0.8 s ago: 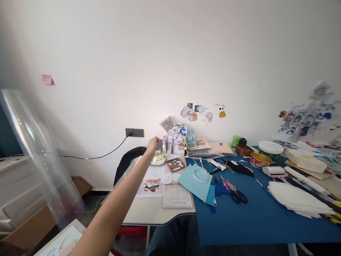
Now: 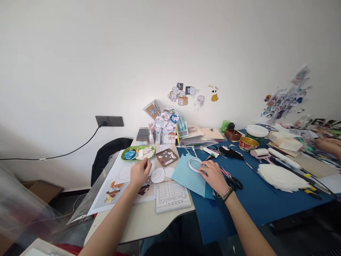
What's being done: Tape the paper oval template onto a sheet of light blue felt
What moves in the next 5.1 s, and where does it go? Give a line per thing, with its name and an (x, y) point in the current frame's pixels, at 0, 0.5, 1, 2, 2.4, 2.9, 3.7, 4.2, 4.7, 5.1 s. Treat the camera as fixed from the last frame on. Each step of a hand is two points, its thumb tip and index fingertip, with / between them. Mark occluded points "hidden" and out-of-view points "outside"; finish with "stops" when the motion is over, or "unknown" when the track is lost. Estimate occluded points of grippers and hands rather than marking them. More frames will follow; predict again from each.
white double-sided tape roll: (196, 165) (229, 163) (229, 163) (229, 163) (229, 163) (229, 163) (229, 163) (229, 163) (229, 163) (220, 152)
white paper oval template: (158, 175) (158, 175) (158, 175) (176, 149) (168, 156) (167, 155) (163, 154) (163, 153) (162, 152) (160, 151)
light blue felt sheet: (190, 175) (190, 175) (190, 175) (190, 175) (190, 175) (190, 175) (190, 168) (196, 158) (187, 170) (187, 170)
left hand: (149, 161)/(146, 168) (152, 162)/(150, 169) (157, 170)/(154, 166) (167, 160)/(169, 157) (169, 155)/(172, 158) (168, 154)/(170, 156) (164, 152)/(164, 156) (163, 151)/(163, 156) stops
right hand: (203, 169)/(200, 171) (232, 175)/(231, 175) (219, 175)/(217, 173) (178, 150)/(180, 154) (173, 159)/(172, 154) (176, 151)/(175, 156) (199, 184)/(194, 177) (209, 173)/(205, 167) (209, 171)/(207, 171) (220, 157)/(218, 161)

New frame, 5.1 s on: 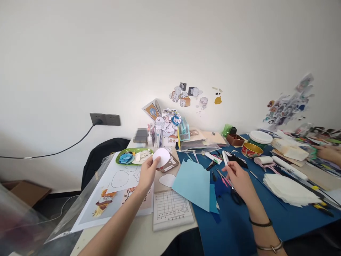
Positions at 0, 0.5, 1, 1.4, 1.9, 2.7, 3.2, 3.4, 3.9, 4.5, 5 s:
white double-sided tape roll: (225, 159) (172, 160) (169, 163) (169, 162) (169, 162) (175, 164) (175, 166) (176, 166) (174, 161) (169, 163) (169, 164)
white paper oval template: (161, 157) (158, 160) (155, 163) (155, 164) (154, 162) (161, 173) (164, 168) (166, 167) (158, 170) (153, 164) (152, 164)
left hand: (162, 157)/(163, 160) (159, 159)/(164, 155) (158, 162)/(157, 164) (158, 163)/(157, 164) (157, 161)/(156, 164) (161, 166)/(163, 172) (165, 162)/(168, 170) (164, 161)/(169, 169) (158, 161)/(159, 170) (157, 159)/(154, 168) (156, 158)/(153, 168)
right hand: (226, 167)/(224, 170) (179, 148)/(180, 160) (179, 162)/(171, 161) (177, 171)/(167, 154) (178, 164)/(170, 160) (182, 152)/(184, 169) (175, 161)/(173, 175) (176, 161)/(174, 171) (184, 157)/(186, 164) (179, 162)/(178, 168) (179, 163)/(176, 170)

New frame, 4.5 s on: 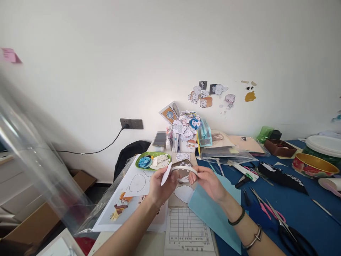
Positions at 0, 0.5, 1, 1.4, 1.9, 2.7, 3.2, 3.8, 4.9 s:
white double-sided tape roll: (184, 174) (184, 175) (180, 171) (184, 169) (185, 166) (217, 176) (212, 196) (207, 192) (203, 199)
white paper oval template: (166, 174) (166, 173) (161, 168) (166, 174) (168, 172) (182, 178) (184, 185) (184, 183) (182, 182)
left hand: (171, 167)/(167, 179) (170, 166)/(165, 178) (166, 167)/(162, 175) (170, 167)/(169, 176) (172, 169)/(168, 179) (181, 169)/(180, 175) (185, 173)/(184, 174) (186, 177)/(188, 172) (183, 171)/(183, 175)
right hand: (196, 174)/(195, 182) (197, 175)/(193, 184) (188, 171)/(184, 172) (196, 163)/(195, 161) (199, 161)/(200, 154) (217, 157)/(216, 157) (190, 175)/(190, 183) (188, 174)/(188, 181) (187, 181)/(192, 186)

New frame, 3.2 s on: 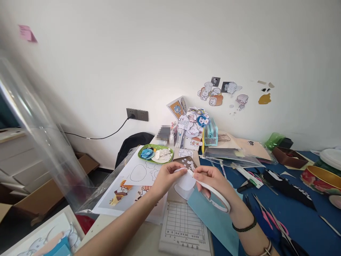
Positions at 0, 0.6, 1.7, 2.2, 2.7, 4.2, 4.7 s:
white double-sided tape roll: (215, 196) (209, 192) (204, 198) (207, 197) (203, 181) (215, 171) (213, 172)
white paper oval template: (185, 181) (185, 179) (184, 178) (183, 178) (182, 169) (209, 180) (201, 166)
large black scissors: (288, 243) (288, 243) (288, 243) (288, 243) (288, 243) (288, 243) outside
left hand: (188, 169)/(186, 171) (188, 174)/(190, 169) (186, 167)/(185, 171) (186, 165)/(184, 171) (174, 156)/(186, 167) (222, 178)/(220, 177) (215, 159)/(214, 159)
right hand: (194, 172)/(192, 180) (191, 170)/(191, 178) (189, 177)/(193, 183) (190, 175)/(193, 186) (195, 172)/(195, 179) (219, 175)/(230, 158) (290, 229)/(286, 225)

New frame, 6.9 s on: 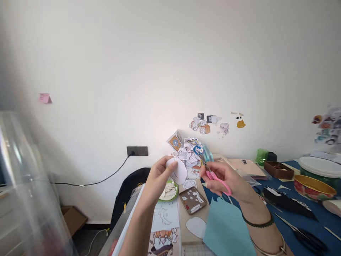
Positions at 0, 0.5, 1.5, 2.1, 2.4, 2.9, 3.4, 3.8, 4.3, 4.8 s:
white double-sided tape roll: hidden (183, 166) (177, 166) (173, 167) (172, 165) hidden hidden hidden hidden (210, 166)
white paper oval template: (177, 171) (186, 183) (185, 183) (183, 186) (179, 181) (173, 175) (177, 179) (188, 178) (190, 181) (188, 165)
pink-handled scissors: (215, 178) (221, 189) (215, 190) (218, 190) (218, 181) (194, 224) stops
left hand: (177, 161)/(178, 165) (188, 176)/(188, 179) (188, 177)/(187, 181) (188, 178)/(187, 182) (183, 173)/(183, 178) (175, 166)/(175, 169) (179, 168)/(178, 172) (188, 164)/(188, 170) (190, 168)/(190, 173) (185, 172)/(197, 173)
right hand: (205, 185)/(202, 179) (216, 203)/(208, 199) (208, 202)/(201, 202) (210, 203)/(204, 197) (211, 193)/(215, 190) (204, 226)/(200, 220) (189, 205)/(188, 211) (191, 177)/(182, 182) (197, 175)/(192, 183) (203, 170)/(211, 175)

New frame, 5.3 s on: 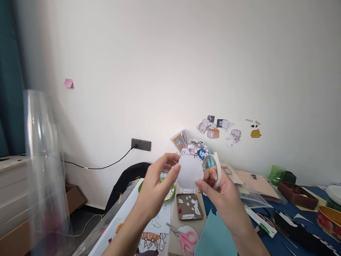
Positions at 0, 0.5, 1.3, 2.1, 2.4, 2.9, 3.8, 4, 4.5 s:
white double-sided tape roll: (213, 171) (205, 173) (202, 233) (197, 209) (195, 207) (197, 210) (187, 213) (187, 211) (190, 207)
white paper oval template: (190, 173) (188, 179) (188, 174) (190, 175) (190, 176) (190, 178) (178, 168) (177, 167) (180, 167)
left hand: (179, 165)/(184, 163) (192, 172)/(195, 176) (192, 170)/(195, 173) (192, 167)/(194, 181) (193, 167)/(199, 178) (199, 171)/(201, 172) (180, 159)/(178, 168) (179, 157)/(176, 169) (179, 157)/(180, 167)
right hand: (199, 177)/(212, 182) (217, 166)/(208, 176) (197, 186)/(195, 192) (197, 172)/(195, 178) (197, 172)/(195, 177) (197, 173)/(193, 176) (182, 178)/(180, 198) (184, 178)/(183, 199) (187, 175)/(190, 198)

